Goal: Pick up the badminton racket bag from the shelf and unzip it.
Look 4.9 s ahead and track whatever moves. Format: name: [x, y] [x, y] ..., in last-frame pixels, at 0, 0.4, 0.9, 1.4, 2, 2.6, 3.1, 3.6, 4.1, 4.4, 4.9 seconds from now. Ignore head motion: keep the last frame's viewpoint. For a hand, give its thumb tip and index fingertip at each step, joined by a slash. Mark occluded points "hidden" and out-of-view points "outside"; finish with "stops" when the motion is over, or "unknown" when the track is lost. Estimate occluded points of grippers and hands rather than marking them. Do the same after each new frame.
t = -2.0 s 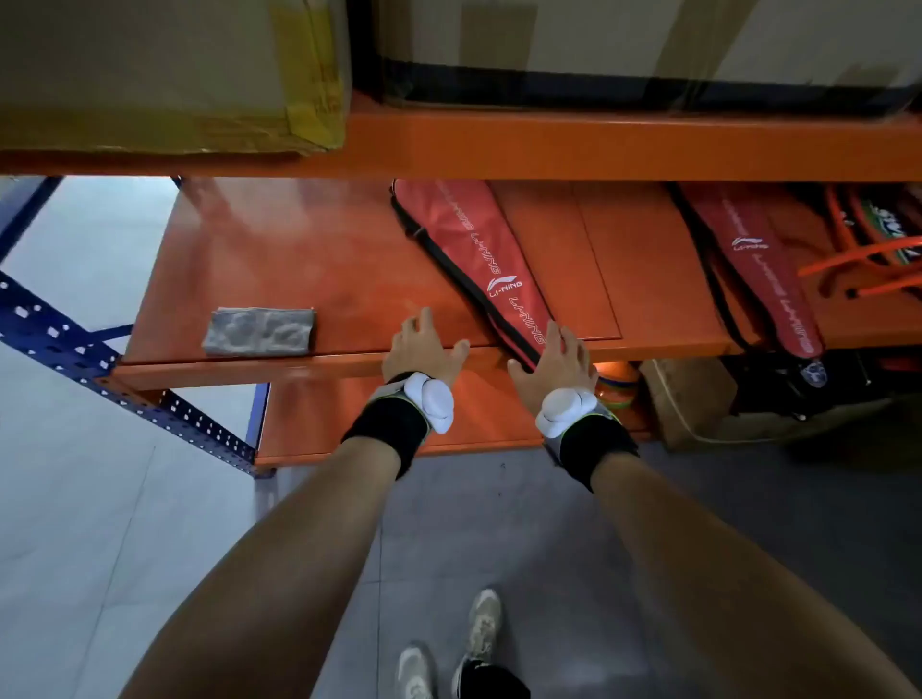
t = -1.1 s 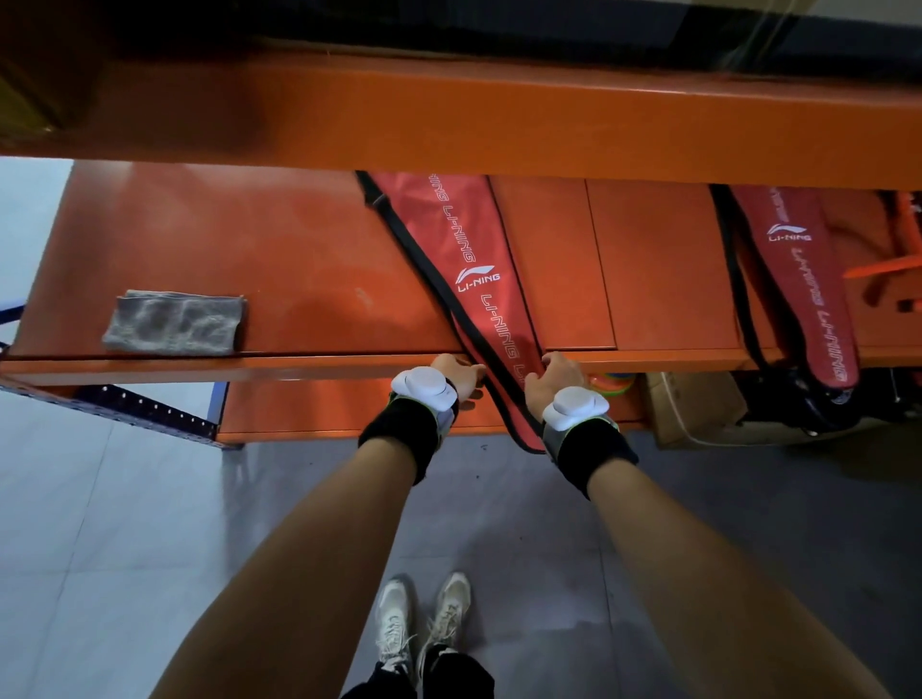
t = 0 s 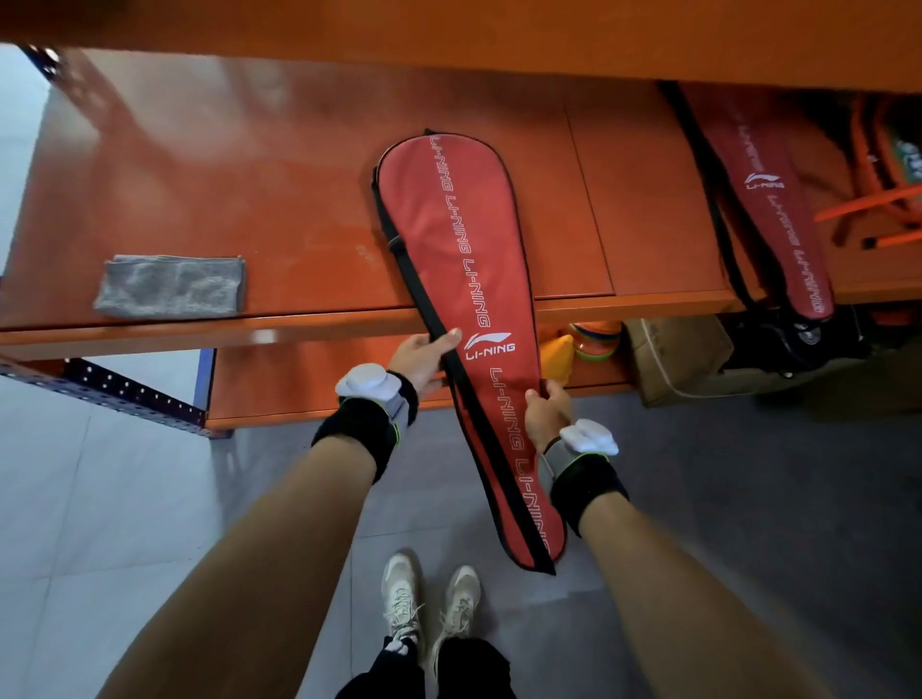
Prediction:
red Li-Ning racket bag: [481, 329] [566, 343] [609, 373] [544, 373] [513, 392] [550, 376] [529, 372] [595, 367] [590, 365] [612, 367] [611, 382]
left hand: [461, 332]/[446, 341] [547, 322]/[545, 308] [587, 368]/[579, 362] [526, 353]/[532, 335] [653, 327]/[647, 322] [604, 326]/[587, 336] [525, 327]/[515, 335] [599, 323]/[590, 330] [515, 302]/[502, 309] [389, 280]/[377, 286] [306, 286]/[298, 291]
right hand: [532, 393]/[536, 381] [595, 417]/[582, 424] [733, 290]/[760, 200] [730, 327]/[713, 286] [713, 329]/[695, 314] [742, 347]/[731, 333] [739, 360]/[739, 337] [608, 343]/[604, 333] [628, 342]/[617, 328] [660, 350]/[655, 339] [646, 359]/[644, 353]

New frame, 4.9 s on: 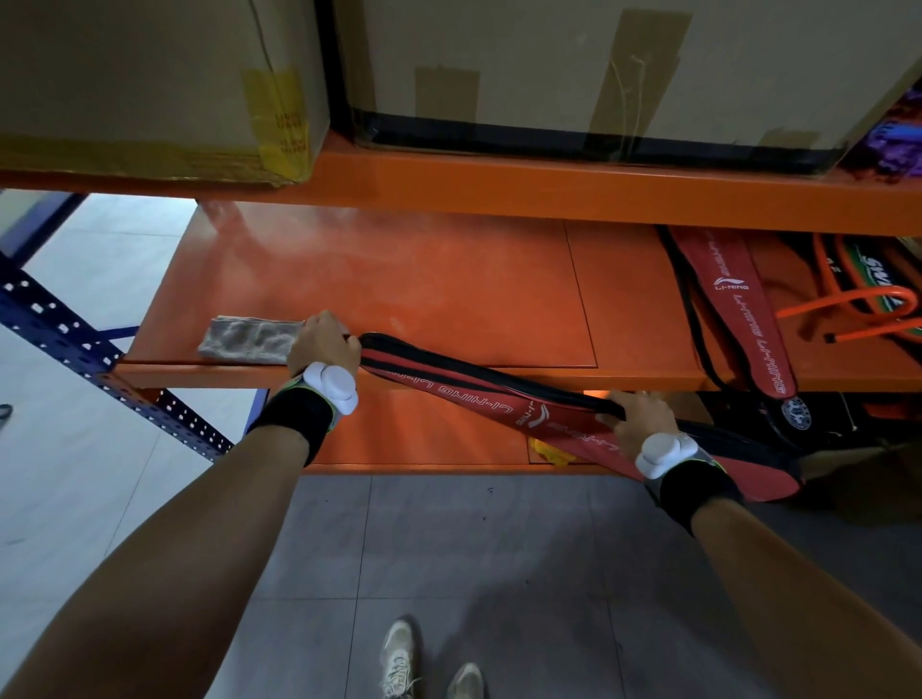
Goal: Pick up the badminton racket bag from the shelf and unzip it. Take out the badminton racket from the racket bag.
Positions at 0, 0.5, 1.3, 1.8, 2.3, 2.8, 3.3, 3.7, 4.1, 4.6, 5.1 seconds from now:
red Li-Ning racket bag: [565, 421] [532, 405] [551, 393] [516, 385] [488, 380] [489, 361] [514, 353] [517, 331] [522, 320] [522, 299] [523, 286]
red badminton racket: hidden hidden hidden hidden [512, 340] [501, 334] [513, 321] [520, 313] [513, 308] [509, 322] [486, 283]
left hand: [349, 337]/[343, 340] [532, 398]/[526, 395] [553, 384]/[529, 391] [536, 361]/[512, 369] [452, 333]/[457, 327] [467, 382]/[466, 380] [505, 351]/[513, 346] [523, 321]/[522, 320] [525, 327]/[524, 319] [534, 360]/[513, 347] [486, 338]/[485, 348]
right hand: [601, 410]/[601, 407] [559, 397]/[556, 393] [559, 354]/[565, 374] [542, 340]/[549, 358] [543, 325]/[546, 340] [536, 304]/[538, 317] [532, 287]/[543, 305] [516, 338]/[533, 354] [537, 350]/[549, 342] [528, 350]/[558, 328] [539, 345]/[566, 313]

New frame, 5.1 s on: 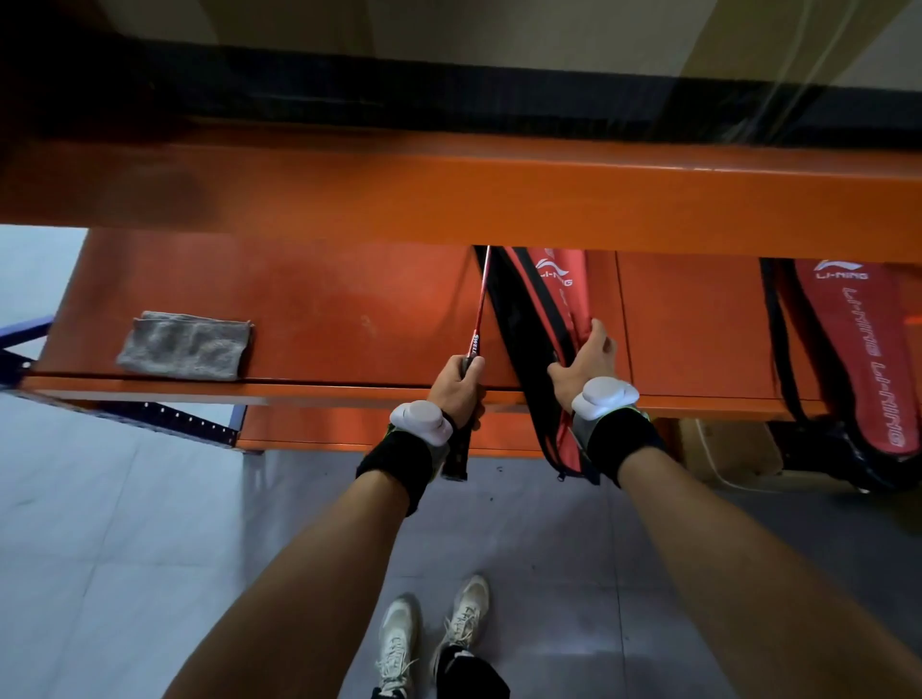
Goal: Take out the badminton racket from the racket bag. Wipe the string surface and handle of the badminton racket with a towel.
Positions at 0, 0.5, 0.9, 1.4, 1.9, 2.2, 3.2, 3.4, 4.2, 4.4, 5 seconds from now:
red badminton racket: [484, 281] [483, 302] [477, 330] [472, 354] [432, 456] [397, 471] [352, 406] [346, 396] [342, 387] [346, 391] [375, 417]
gray towel: [184, 346] [184, 346] [184, 346] [184, 346] [184, 346] [184, 346] [184, 346] [184, 346] [186, 361] [208, 374] [275, 379]
left hand: [481, 360]/[479, 374] [481, 390]/[487, 407] [481, 427]/[484, 432] [483, 460]/[483, 466] [461, 568]/[462, 579] [450, 655]/[453, 639] [190, 399]/[205, 412] [180, 376]/[195, 409] [192, 370]/[188, 380] [206, 388]/[207, 389] [262, 376]/[259, 376]
right hand: [555, 366]/[596, 321] [526, 393]/[569, 355] [549, 449]/[566, 375] [551, 420]/[583, 365] [492, 493]/[490, 495] [416, 551]/[408, 540] [388, 476]/[375, 480] [381, 463]/[369, 467] [375, 449]/[368, 453] [382, 456]/[372, 462] [414, 482]/[400, 479]

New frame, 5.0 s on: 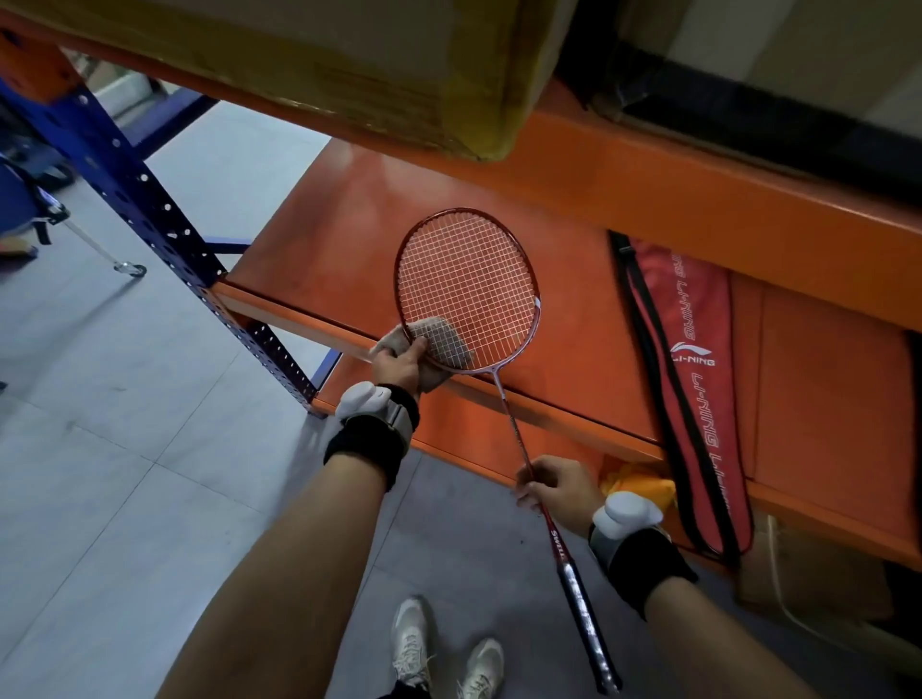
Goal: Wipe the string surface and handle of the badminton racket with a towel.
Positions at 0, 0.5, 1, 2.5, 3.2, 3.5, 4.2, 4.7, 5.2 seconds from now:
red badminton racket: [511, 414] [584, 482] [600, 495] [557, 495] [605, 518] [613, 514] [613, 529] [602, 524] [598, 522]
gray towel: [425, 350] [494, 397] [463, 312] [528, 358] [566, 411] [552, 429] [503, 319] [555, 375] [449, 334]
left hand: [425, 344]/[422, 343] [491, 385]/[502, 381] [460, 376]/[468, 328] [535, 406]/[541, 353] [569, 467]/[593, 410] [552, 476]/[577, 424] [488, 359]/[490, 308] [527, 410]/[558, 367] [411, 330]/[407, 307]
right hand: [531, 486]/[519, 479] [568, 412]/[560, 429] [565, 441]/[555, 442] [536, 447]/[525, 466] [622, 404]/[569, 461] [634, 409]/[594, 464] [623, 432]/[560, 479] [559, 463]/[553, 489] [565, 450]/[561, 478]

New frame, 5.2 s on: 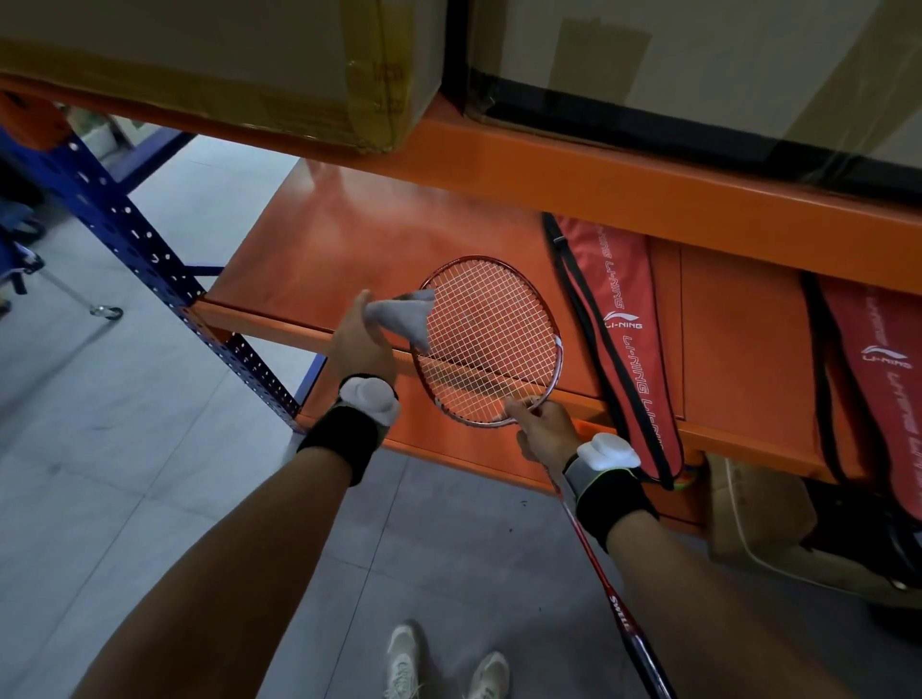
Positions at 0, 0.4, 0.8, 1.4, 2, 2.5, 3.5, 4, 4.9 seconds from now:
red badminton racket: [540, 454] [535, 457] [523, 457] [527, 433] [528, 457] [537, 461] [557, 460] [544, 473] [537, 471]
gray towel: [403, 316] [420, 355] [420, 342] [478, 395] [404, 319] [436, 275] [442, 326] [392, 335] [355, 326]
left hand: [367, 310]/[363, 294] [402, 335]/[410, 351] [408, 330]/[408, 348] [476, 385]/[491, 399] [392, 319]/[397, 338] [419, 276]/[421, 279] [428, 320]/[428, 318] [377, 328]/[382, 330] [347, 323]/[341, 328]
right hand: [509, 399]/[507, 422] [502, 397]/[502, 422] [500, 396]/[495, 429] [509, 387]/[508, 404] [505, 408]/[501, 428] [496, 422]/[495, 432] [502, 425]/[508, 448] [470, 474]/[500, 386] [499, 406]/[510, 463]

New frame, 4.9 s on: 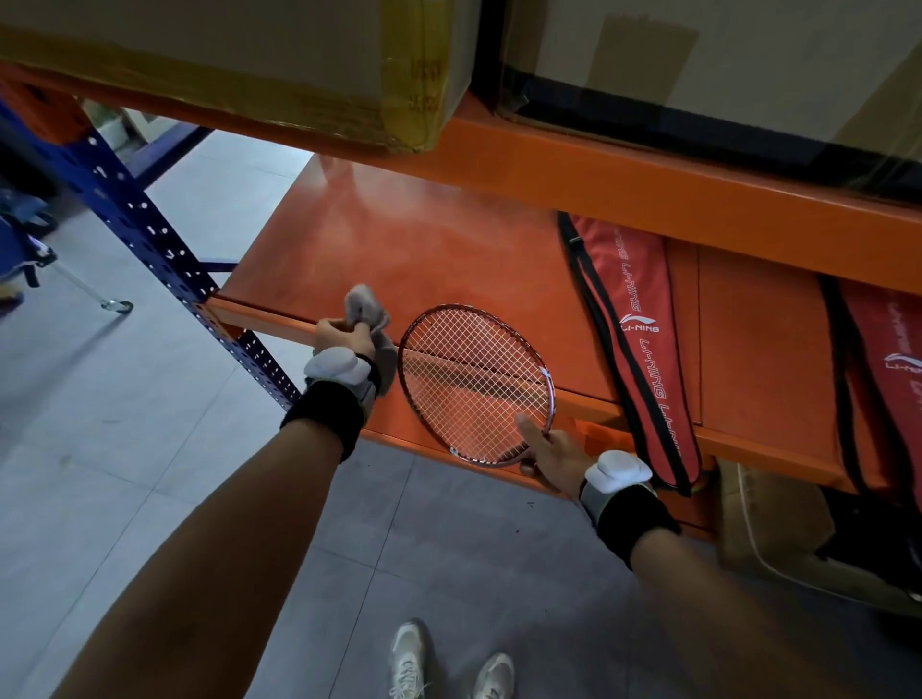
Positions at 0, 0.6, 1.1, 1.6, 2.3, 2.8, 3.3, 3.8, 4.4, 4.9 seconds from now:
red badminton racket: [555, 476] [549, 466] [553, 457] [558, 446] [565, 452] [560, 440] [548, 443] [550, 460] stops
gray towel: [370, 326] [426, 327] [467, 339] [510, 377] [439, 319] [478, 389] [503, 410] [401, 337] [464, 307] [473, 392]
left hand: [363, 323]/[356, 328] [421, 339]/[433, 305] [466, 358]/[493, 331] [511, 413]/[535, 379] [406, 361]/[438, 319] [474, 422]/[500, 387] [498, 423]/[522, 412] [413, 352]/[420, 357] [441, 332]/[473, 301] [475, 376]/[493, 372]
right hand: [516, 409]/[527, 467] [522, 409]/[513, 452] [519, 414]/[512, 438] [523, 433]/[526, 439] [533, 431]/[537, 422] [535, 380]/[539, 407] [540, 373]/[534, 403] [530, 390]/[519, 418] [496, 418]/[502, 446] [502, 436]/[507, 460]

